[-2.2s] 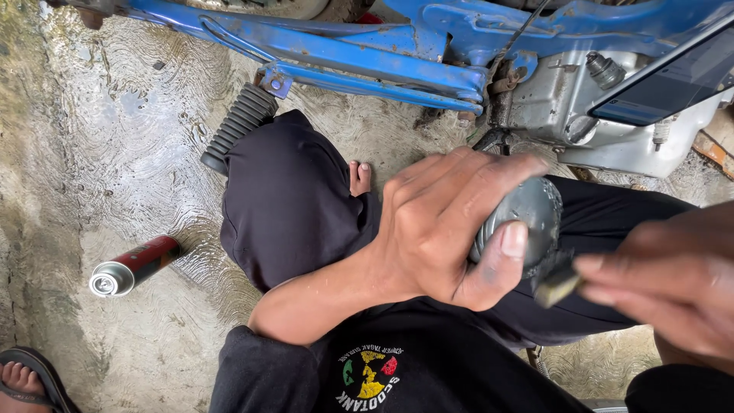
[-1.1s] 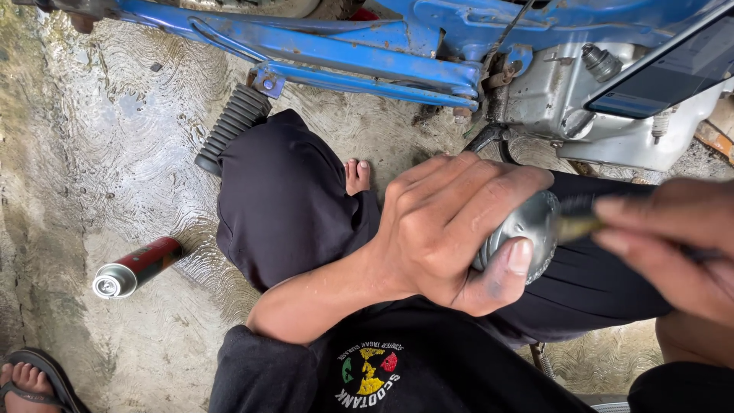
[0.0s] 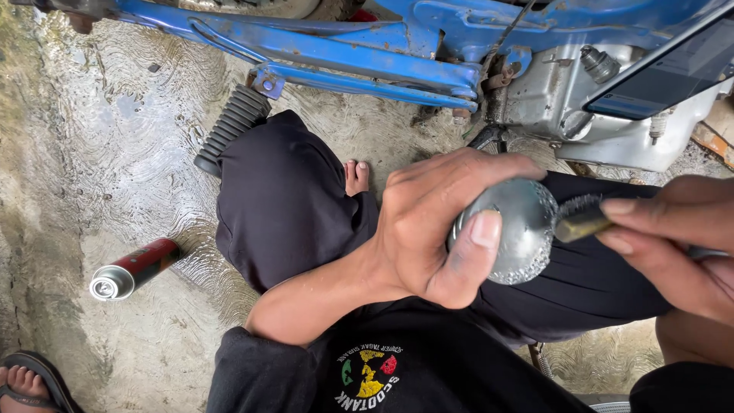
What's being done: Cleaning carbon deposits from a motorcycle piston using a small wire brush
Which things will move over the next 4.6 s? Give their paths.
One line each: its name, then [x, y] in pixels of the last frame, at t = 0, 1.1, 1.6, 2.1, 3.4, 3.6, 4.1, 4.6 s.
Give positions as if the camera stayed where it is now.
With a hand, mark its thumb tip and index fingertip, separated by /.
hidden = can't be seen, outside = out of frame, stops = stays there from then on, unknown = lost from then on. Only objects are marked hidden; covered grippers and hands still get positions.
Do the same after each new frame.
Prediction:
grey metal piston: [512, 232] [512, 221] [512, 227] [519, 225] [517, 232] [519, 229] [526, 235] [525, 236]
small yellow-handled wire brush: [591, 221] [567, 251] [578, 244] [586, 231] [576, 260] [568, 278] [555, 305] [555, 300]
left hand: [487, 217]/[532, 171] [492, 213]/[528, 166] [495, 215]/[527, 170] [506, 217]/[532, 170] [501, 222]/[532, 173] [501, 219]/[531, 171] [509, 227]/[539, 178] [510, 231]/[539, 181]
right hand: [613, 252]/[590, 208] [586, 264]/[576, 221] [605, 274]/[581, 226] [611, 276]/[581, 213] [594, 275]/[583, 227] [585, 285]/[572, 238] [563, 311]/[565, 259] [565, 313]/[563, 268]

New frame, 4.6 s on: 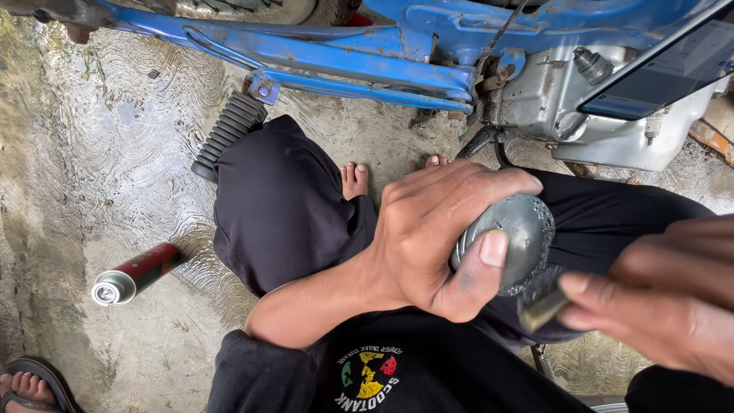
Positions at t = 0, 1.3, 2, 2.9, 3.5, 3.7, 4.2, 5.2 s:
grey metal piston: [516, 241] [523, 251] [523, 251] [534, 253] [543, 256] [541, 258] [527, 237] [529, 234]
small yellow-handled wire brush: [550, 303] [566, 290] [554, 304] [565, 289] [573, 280] [573, 289] [591, 214] [594, 213]
left hand: [500, 236]/[530, 185] [504, 245]/[538, 193] [506, 245]/[539, 193] [518, 246]/[553, 202] [530, 247]/[561, 210] [527, 251]/[560, 209] [517, 223]/[544, 185] [511, 224]/[539, 184]
right hand: [562, 315]/[558, 271] [587, 300]/[568, 247] [571, 307]/[558, 261] [590, 295]/[570, 244] [597, 289]/[581, 236] [599, 290]/[580, 234] [589, 235]/[585, 193] [588, 231]/[587, 194]

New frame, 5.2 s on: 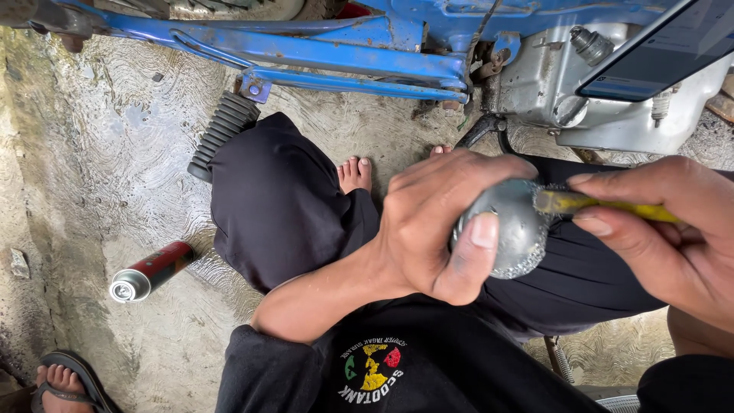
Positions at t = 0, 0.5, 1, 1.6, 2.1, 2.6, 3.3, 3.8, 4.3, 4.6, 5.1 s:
grey metal piston: [510, 229] [510, 232] [514, 235] [491, 230] [486, 216] [486, 216] [485, 218] [487, 218] [489, 223] [497, 244] [494, 238]
small yellow-handled wire brush: [591, 203] [584, 205] [584, 195] [559, 224] [533, 265] [537, 249] [533, 261] [536, 251] [539, 245] [582, 232] [586, 230]
left hand: [488, 220]/[523, 176] [485, 224]/[520, 175] [485, 223]/[525, 179] [461, 217]/[509, 173] [451, 204]/[499, 160] [452, 206]/[495, 156] [452, 210]/[497, 159] [456, 208]/[500, 160] [460, 215]/[503, 166] [470, 234]/[513, 178] [471, 235]/[509, 176]
right hand: [585, 223]/[584, 184] [580, 223]/[578, 184] [581, 217]/[581, 177] [572, 245]/[566, 192] [555, 270]/[546, 214] [564, 261]/[550, 205] [555, 281]/[545, 223] [556, 267]/[551, 213] [554, 273]/[548, 214] [584, 250]/[572, 198] [589, 242]/[584, 196]

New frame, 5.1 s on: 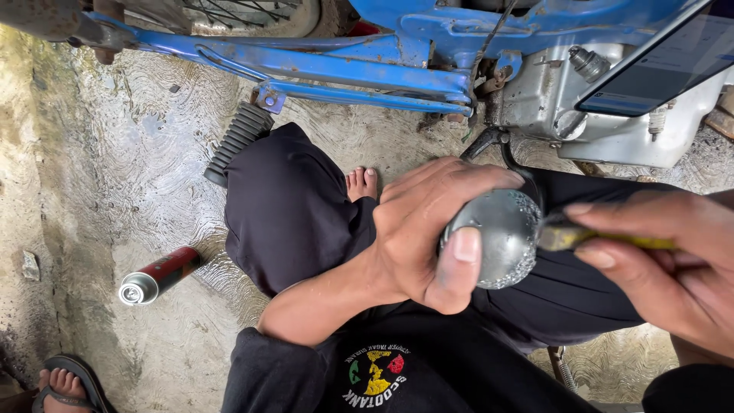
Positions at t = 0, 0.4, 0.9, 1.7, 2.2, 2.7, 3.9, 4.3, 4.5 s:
grey metal piston: [495, 239] [510, 249] [511, 244] [495, 236] [478, 223] [490, 226] [477, 200] [477, 207] [476, 207]
small yellow-handled wire brush: [585, 236] [571, 210] [592, 205] [606, 208] [596, 216] [591, 222] [530, 226] [529, 257] [523, 264]
left hand: [474, 235]/[511, 181] [482, 242]/[515, 192] [490, 234]/[523, 191] [471, 209]/[519, 185] [450, 193]/[502, 173] [470, 199]/[516, 181] [446, 187]/[483, 147] [446, 190]/[483, 149] [445, 192]/[484, 151]
right hand: [588, 247]/[582, 204] [569, 228]/[569, 189] [578, 222]/[569, 189] [603, 225]/[596, 186] [593, 238]/[580, 192] [590, 240]/[578, 195] [545, 247]/[547, 202] [555, 265]/[548, 213] [545, 270]/[543, 223]

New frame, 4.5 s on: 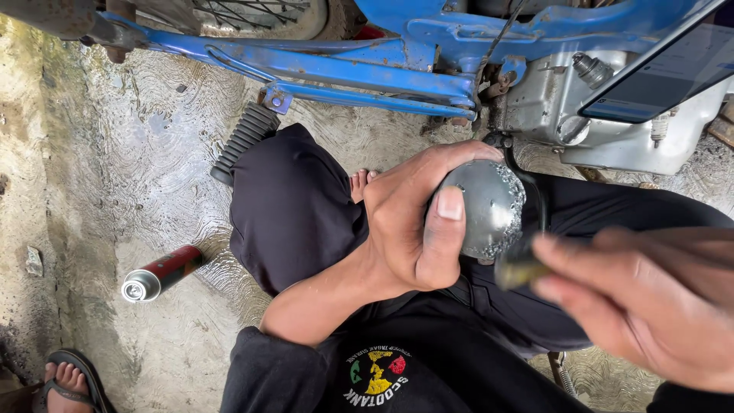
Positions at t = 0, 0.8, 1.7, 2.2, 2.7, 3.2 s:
grey metal piston: [482, 211] [485, 209] [476, 203] [472, 200] [481, 207] [490, 224]
small yellow-handled wire brush: [526, 268] [527, 262] [573, 202] [554, 234] [571, 206] [573, 245]
left hand: [451, 196]/[489, 156] [463, 201]/[486, 151] [456, 209]/[469, 150] [451, 205]/[469, 146] [460, 209]/[477, 151] [469, 226]/[495, 169]
right hand: [548, 275]/[546, 228] [541, 263]/[542, 223] [566, 244]/[563, 196] [550, 250]/[547, 208] [561, 224]/[561, 187] [568, 263]/[563, 212]

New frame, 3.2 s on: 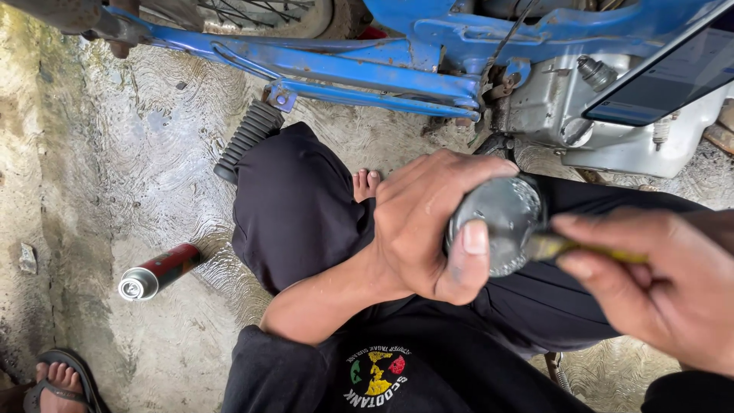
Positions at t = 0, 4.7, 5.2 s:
grey metal piston: [499, 225] [504, 246] [502, 245]
left hand: [479, 227]/[503, 171] [473, 225]/[527, 192] [473, 224]/[523, 190]

